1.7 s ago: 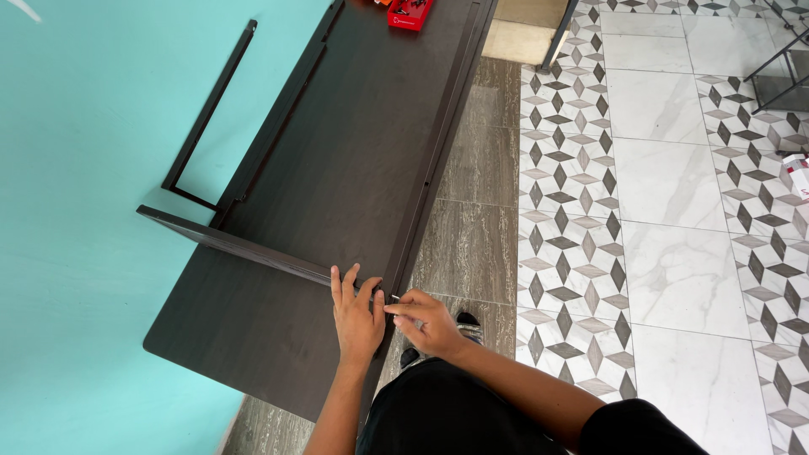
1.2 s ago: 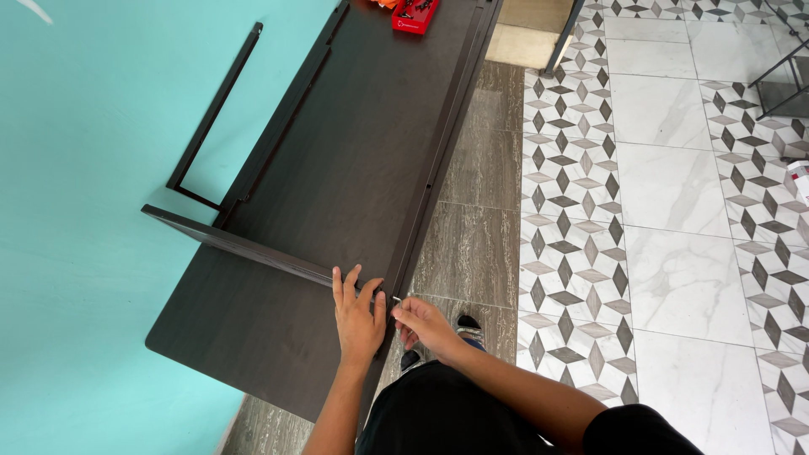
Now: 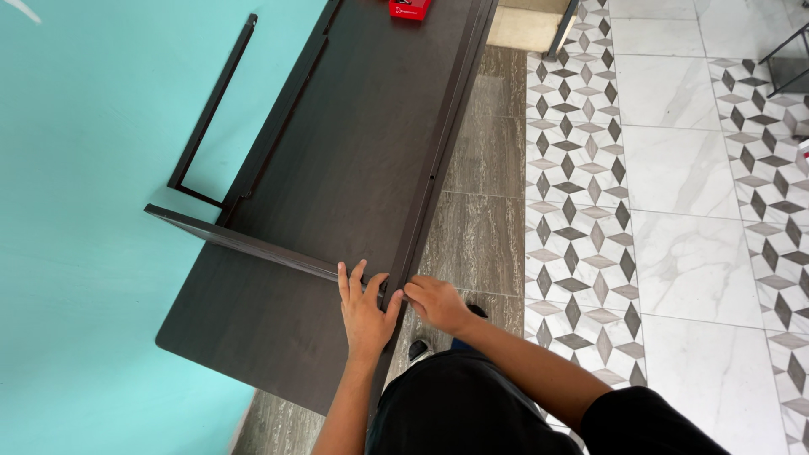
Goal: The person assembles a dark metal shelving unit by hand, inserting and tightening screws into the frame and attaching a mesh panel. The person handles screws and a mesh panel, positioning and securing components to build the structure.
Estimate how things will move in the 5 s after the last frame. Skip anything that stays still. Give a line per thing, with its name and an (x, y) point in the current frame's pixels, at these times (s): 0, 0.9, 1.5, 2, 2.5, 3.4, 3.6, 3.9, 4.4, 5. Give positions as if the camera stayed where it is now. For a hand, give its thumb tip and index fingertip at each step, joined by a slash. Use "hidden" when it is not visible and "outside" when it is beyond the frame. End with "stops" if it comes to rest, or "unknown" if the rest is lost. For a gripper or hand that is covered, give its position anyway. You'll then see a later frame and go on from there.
right hand: (406, 297)/(412, 296) (407, 287)/(405, 297) (403, 305)/(406, 303) (410, 303)/(408, 297) (406, 313)/(405, 309) (414, 288)/(414, 276) (411, 292)/(414, 292) (414, 285)/(407, 291) (413, 286)/(415, 282) (420, 305)/(407, 301)

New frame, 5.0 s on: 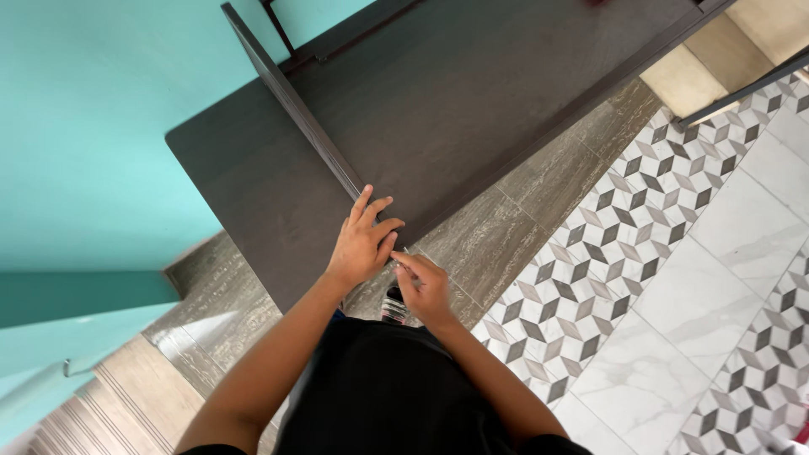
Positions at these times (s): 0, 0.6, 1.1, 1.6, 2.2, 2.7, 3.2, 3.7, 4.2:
right hand: (402, 266)/(394, 254) (405, 259)/(403, 253) (398, 259)/(404, 249) (394, 257)/(391, 258) (412, 250)/(414, 243) (406, 245)/(403, 247) (412, 242)/(411, 249) (405, 247)/(415, 239) (400, 262)/(397, 258)

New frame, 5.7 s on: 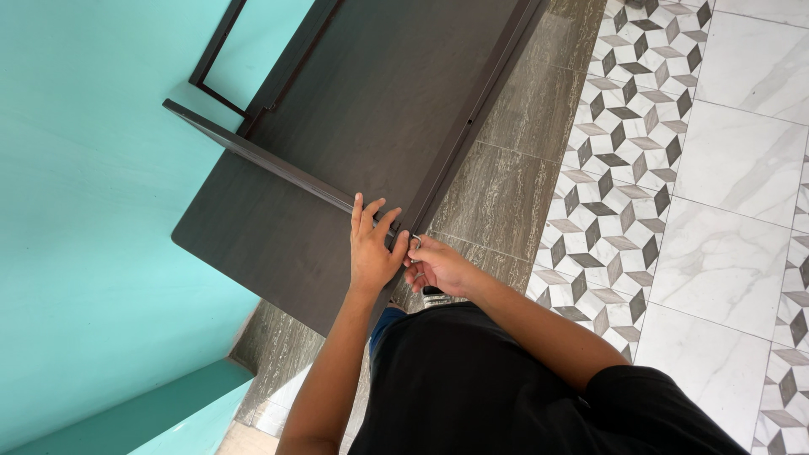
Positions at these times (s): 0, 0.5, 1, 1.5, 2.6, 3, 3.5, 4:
right hand: (410, 249)/(413, 252) (408, 256)/(408, 253) (409, 256)/(407, 260) (417, 249)/(417, 240) (428, 241)/(425, 246) (425, 241)/(427, 234) (423, 255)/(416, 250) (422, 244)/(418, 254)

